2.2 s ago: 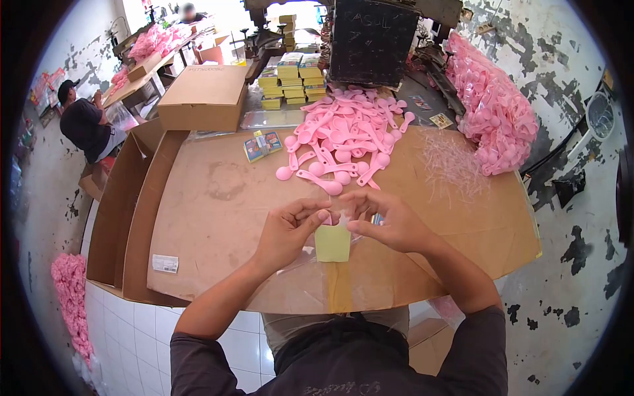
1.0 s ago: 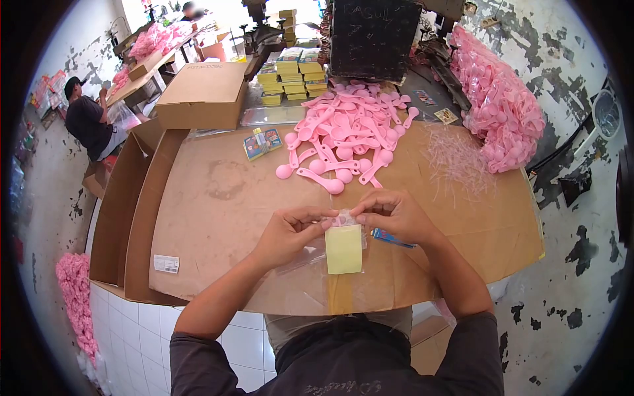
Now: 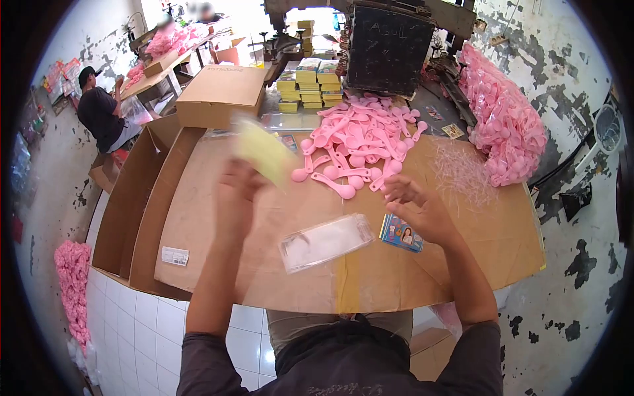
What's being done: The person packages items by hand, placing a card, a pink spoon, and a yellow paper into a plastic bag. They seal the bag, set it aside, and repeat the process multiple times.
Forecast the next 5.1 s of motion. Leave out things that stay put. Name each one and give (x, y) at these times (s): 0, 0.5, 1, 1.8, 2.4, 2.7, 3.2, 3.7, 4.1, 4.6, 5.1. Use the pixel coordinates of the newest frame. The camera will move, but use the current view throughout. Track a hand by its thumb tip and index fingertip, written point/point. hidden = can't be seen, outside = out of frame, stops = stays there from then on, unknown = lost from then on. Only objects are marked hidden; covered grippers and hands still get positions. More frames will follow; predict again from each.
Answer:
clear plastic bag: (326, 243) (326, 243) (326, 243) (328, 245) (329, 223) (333, 236) (339, 238) (336, 238) (342, 237) (345, 250) (348, 243)
blue picture card with yellow back: (402, 234) (402, 234) (404, 232) (375, 231) (372, 234) (385, 203) (369, 229) (340, 237) (344, 236) (345, 252) (344, 253)
pink plastic spoon: (385, 176) (385, 176) (385, 176) (385, 176) (385, 176) (385, 176) (385, 176) (389, 170) (391, 183) (371, 207) (343, 249)
left hand: (239, 165)/(251, 153) outside (347, 346)/(361, 336) (338, 217)/(336, 212) (328, 203)/(328, 196) (343, 219)/(345, 212) (351, 232)/(355, 217) (344, 218)/(347, 208) (347, 218)/(350, 207) (353, 226)/(358, 219) (354, 223)/(361, 215)
right hand: (390, 207)/(386, 180) (415, 205)/(413, 195) (409, 221)/(411, 206) (380, 224)/(376, 214) (378, 227)/(371, 220) (388, 195)/(387, 186) (371, 218)/(368, 203) (386, 192)/(381, 178) (395, 190)/(394, 164) (382, 199)/(387, 173) (378, 212)/(371, 205)

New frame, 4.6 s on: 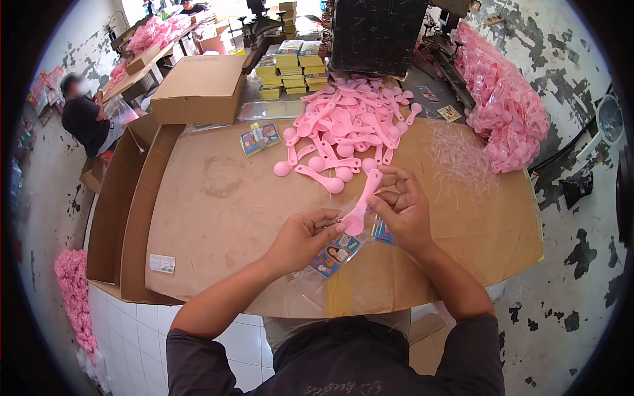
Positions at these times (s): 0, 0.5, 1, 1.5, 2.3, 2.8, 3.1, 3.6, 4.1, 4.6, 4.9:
clear plastic bag: (334, 251) (336, 248) (343, 242) (337, 249) (331, 253) (337, 241) (339, 240) (345, 237) (351, 240) stops
blue picture card with yellow back: (335, 253) (332, 257) (335, 256) (339, 256) (333, 256) (337, 244) (340, 243) (345, 240) (351, 243) stops
pink plastic spoon: (362, 204) (331, 253) (351, 231) hidden hidden hidden hidden hidden hidden hidden hidden
left hand: (342, 227)/(347, 217) (341, 225)/(350, 215) (347, 252)/(354, 209) (335, 232)/(345, 206) (329, 228)/(335, 201) (329, 212)/(337, 197) (329, 215)/(335, 199) (328, 212)/(336, 204) (335, 216)/(340, 206) (333, 217)/(340, 208) (331, 222)/(340, 215)
right hand: (373, 197)/(378, 167) (368, 213)/(360, 207) (376, 218)/(372, 211) (357, 210)/(355, 196) (427, 162)/(425, 165) (418, 186)/(414, 161) (355, 222)/(345, 205) (362, 207)/(354, 200) (365, 209)/(356, 201) (363, 215)/(357, 210) (372, 219)/(362, 212)

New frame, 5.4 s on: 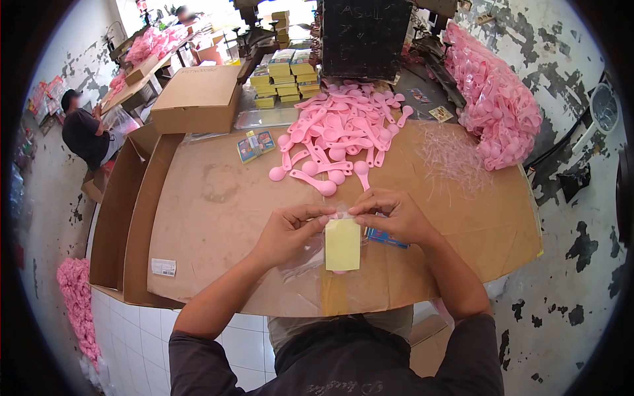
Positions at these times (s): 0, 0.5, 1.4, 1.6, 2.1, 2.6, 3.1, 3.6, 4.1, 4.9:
clear plastic bag: hidden hidden (318, 244) (310, 230) (310, 246) (314, 243) (316, 250) (313, 243) (315, 240) (316, 233)
blue picture card with yellow back: (386, 237) (386, 237) (393, 228) (388, 201) (352, 202) (352, 196) (347, 216) (328, 211) (315, 236) (312, 233)
pink plastic spoon: (363, 175) (363, 175) (363, 175) (363, 175) (363, 175) (363, 175) (363, 175) (363, 175) (363, 175) (356, 203)
left hand: (326, 220)/(333, 214) (322, 214)/(327, 195) (320, 212)/(310, 199) (317, 207)/(312, 200) (322, 214)/(319, 189) (323, 217)/(321, 189) (325, 223)/(326, 194) (321, 213)/(312, 180) (327, 225)/(328, 203) (326, 222)/(329, 204)
right hand: (360, 222)/(352, 213) (354, 233)/(344, 217) (399, 218)/(401, 208) (396, 204)/(395, 191) (366, 199)/(355, 182) (367, 194)/(360, 178) (362, 211)/(348, 201) (348, 212)/(346, 193) (352, 216)/(347, 200) (378, 194)/(369, 191)

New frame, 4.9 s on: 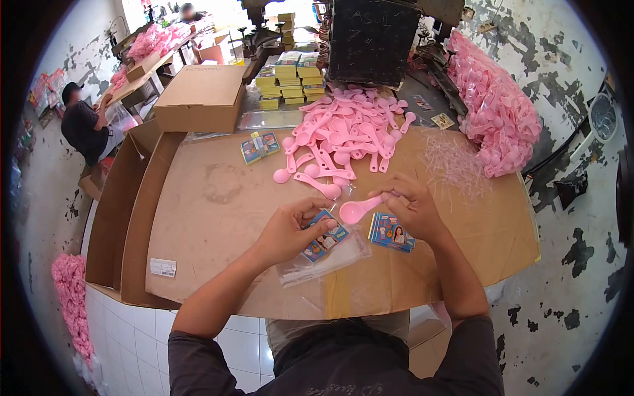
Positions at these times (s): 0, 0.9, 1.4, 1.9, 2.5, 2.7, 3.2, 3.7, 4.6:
clear plastic bag: (322, 236) (332, 252) (340, 259) (335, 268) (336, 249) (338, 243) (335, 238) (328, 233) (337, 234)
blue picture card with yellow back: (323, 236) (333, 253) (340, 265) (334, 272) (336, 254) (338, 248) (334, 242) (328, 237) (337, 238)
pink plastic spoon: (363, 207) (354, 252) hidden hidden hidden hidden hidden hidden hidden
left hand: (333, 225)/(336, 208) (335, 240)/(346, 206) (331, 229)/(338, 200) (332, 237)/(338, 205) (325, 216)/(329, 185) (323, 212)/(327, 185) (323, 210)/(331, 197) (319, 204)/(328, 200) (325, 212)/(332, 201)
right hand: (385, 198)/(376, 195) (366, 227)/(362, 221) (361, 206)/(361, 195) (347, 212)/(348, 201) (465, 149)/(465, 134) (434, 155)/(428, 144) (443, 147)/(438, 148) (374, 196)/(365, 183) (355, 211)/(348, 205)

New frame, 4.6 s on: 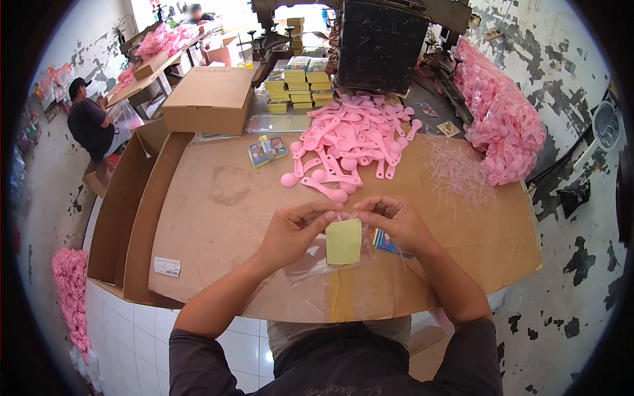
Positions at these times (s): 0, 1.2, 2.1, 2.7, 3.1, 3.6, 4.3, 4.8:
clear plastic bag: (344, 239) (347, 245) (348, 236) (167, 184) hidden hidden hidden hidden
blue picture card with yellow back: (344, 243) (347, 248) (348, 238) (167, 186) hidden hidden hidden hidden
clear plastic bag: hidden hidden hidden (319, 262) (319, 262) (319, 262) (333, 253) (331, 251)
left hand: (332, 217)/(339, 207) (332, 220)/(341, 212) (333, 214)/(338, 195) (146, 201)/(159, 186) (279, 224)/(280, 192) (403, 238)/(404, 229) (333, 240)/(327, 219) (325, 237)/(320, 229)
right hand: (362, 217)/(355, 210) (365, 220)/(359, 217) (361, 235)/(353, 212) (408, 195)/(403, 194) (446, 149)/(422, 156) (428, 174)/(399, 185) (470, 170)/(470, 159) (410, 230)/(410, 220)

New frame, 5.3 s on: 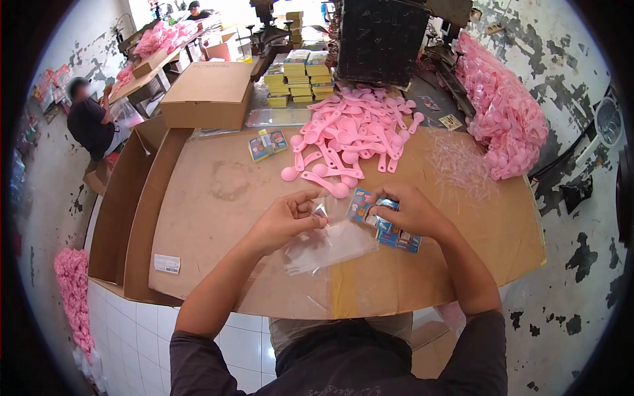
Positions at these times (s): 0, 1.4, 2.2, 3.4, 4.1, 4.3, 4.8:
clear plastic bag: (317, 230) (332, 249) (318, 230) (335, 243) (335, 240) (336, 248) (330, 256)
blue picture card with yellow back: (372, 208) (357, 219) (322, 226) (337, 241) (342, 248) (345, 251) (335, 259)
pink plastic spoon: (342, 177) (342, 177) (363, 191) (332, 245) (347, 227) hidden hidden
left hand: (325, 221)/(328, 197) (342, 231)/(345, 213) (328, 212)/(327, 196) (338, 224)/(345, 216) (344, 240)/(349, 210) (339, 230)/(349, 212) (337, 229)/(336, 204)
right hand: (376, 213)/(373, 203) (363, 213)/(362, 194) (390, 176)/(383, 170) (365, 211)/(358, 202) (366, 218)/(361, 210) (355, 217)/(352, 202) (346, 220)/(343, 206)

